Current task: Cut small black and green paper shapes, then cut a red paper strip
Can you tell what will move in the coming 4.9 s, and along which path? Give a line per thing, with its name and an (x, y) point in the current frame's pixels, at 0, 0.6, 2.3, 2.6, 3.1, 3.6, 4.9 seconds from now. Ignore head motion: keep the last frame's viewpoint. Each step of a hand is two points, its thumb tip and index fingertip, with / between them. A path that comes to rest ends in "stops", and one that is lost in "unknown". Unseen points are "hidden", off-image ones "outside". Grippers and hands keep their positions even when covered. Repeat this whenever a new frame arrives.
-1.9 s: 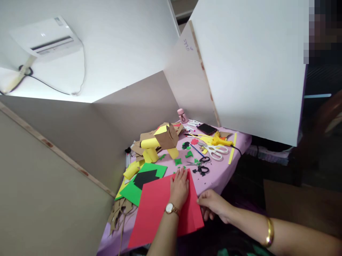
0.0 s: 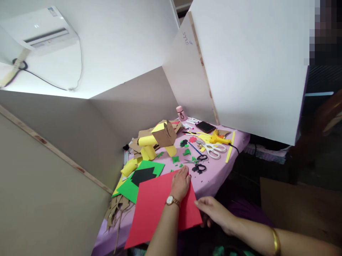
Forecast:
red paper sheet: (161, 207) (161, 208) (160, 216) (157, 211) (158, 214) hidden (161, 207)
black-handled scissors: (197, 162) (197, 162) (197, 162) (197, 162) (199, 160) (215, 224) (213, 216)
right hand: (192, 204)/(198, 213) (194, 217)/(199, 228) (190, 218)/(195, 224) (197, 172)/(195, 170) (196, 162)/(195, 158) (224, 234)/(211, 233) (215, 214)/(210, 222)

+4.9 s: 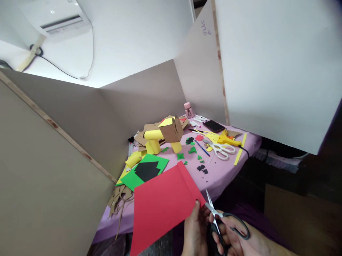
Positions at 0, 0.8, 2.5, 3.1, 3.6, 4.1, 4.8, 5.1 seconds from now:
red paper sheet: (164, 201) (164, 212) (166, 210) (166, 210) (158, 204) (164, 179) (162, 175) (161, 175)
black-handled scissors: (218, 217) (221, 219) (218, 213) (217, 213) (227, 226) (229, 189) (208, 179) (205, 177)
left hand: (198, 200)/(205, 205) (199, 202)/(207, 207) (206, 206)/(213, 214) (206, 208)/(213, 210) (185, 211)/(183, 209) (162, 205)/(159, 194) unknown
right hand: (221, 216)/(214, 223) (218, 220)/(217, 225) (214, 210)/(213, 216) (214, 212)/(219, 220) (232, 241)/(220, 235) (224, 198)/(216, 185) (222, 183)/(204, 175) (216, 181)/(199, 173)

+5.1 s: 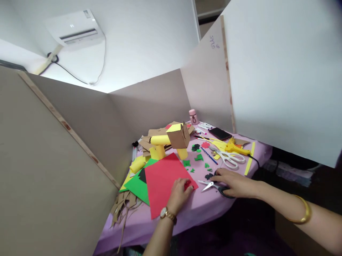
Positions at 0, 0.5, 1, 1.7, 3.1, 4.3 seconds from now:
black-handled scissors: (216, 186) (215, 189) (212, 189) (208, 189) (207, 191) (205, 191)
left hand: (191, 186)/(190, 183) (190, 186)/(191, 191) (192, 191)/(194, 193) (200, 206)/(199, 189) (190, 196)/(197, 191) (186, 198)/(196, 194)

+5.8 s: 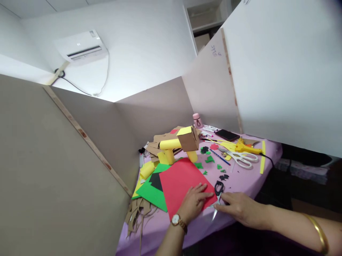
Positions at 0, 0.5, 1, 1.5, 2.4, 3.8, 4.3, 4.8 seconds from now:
black-handled scissors: (219, 199) (217, 201) (214, 203) (211, 205) (209, 210) (201, 215) (200, 222) (235, 171)
left hand: (205, 199)/(213, 195) (202, 201)/(208, 198) unknown
right hand: (226, 208)/(213, 208) (225, 210)/(211, 209) (223, 212)/(208, 210) (219, 215)/(205, 214) (216, 218)/(203, 219) (206, 223)/(195, 224) (209, 229)/(197, 231) (218, 183)/(214, 182)

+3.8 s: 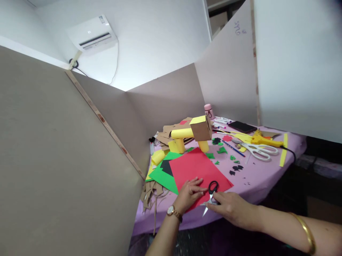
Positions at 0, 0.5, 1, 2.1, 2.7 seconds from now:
red paper sheet: (197, 176) (197, 175) (199, 171) (178, 178) (185, 177)
black-handled scissors: (212, 198) (212, 204) (250, 160) (258, 160) (258, 160)
red paper strip: hidden hidden hidden (219, 175) (228, 192)
left hand: (205, 194)/(209, 190) (205, 194)/(208, 189) (202, 191)/(206, 186) (158, 177)/(151, 173) (231, 185)/(229, 192)
right hand: (217, 206)/(205, 206) (220, 211)/(208, 211) (230, 171)/(226, 170) (228, 173)/(227, 176) (251, 205)/(247, 204)

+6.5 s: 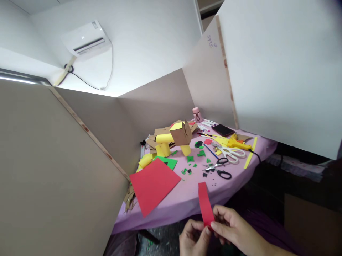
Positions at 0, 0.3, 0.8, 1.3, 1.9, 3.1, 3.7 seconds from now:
red paper strip: (206, 206) (205, 206) (205, 206) (201, 207) (204, 206) (203, 208) (191, 206)
left hand: (208, 229)/(205, 233) (209, 228)/(204, 222) (210, 229)/(203, 220) (205, 224)/(207, 233) (209, 225)/(209, 233) (206, 224)/(208, 233) (199, 219)/(198, 224)
right hand: (209, 224)/(212, 229) (208, 226)/(212, 230) (208, 229)/(209, 236) (206, 226)/(213, 236) (206, 224)/(211, 231) (206, 225)/(212, 234) (219, 171)/(212, 164)

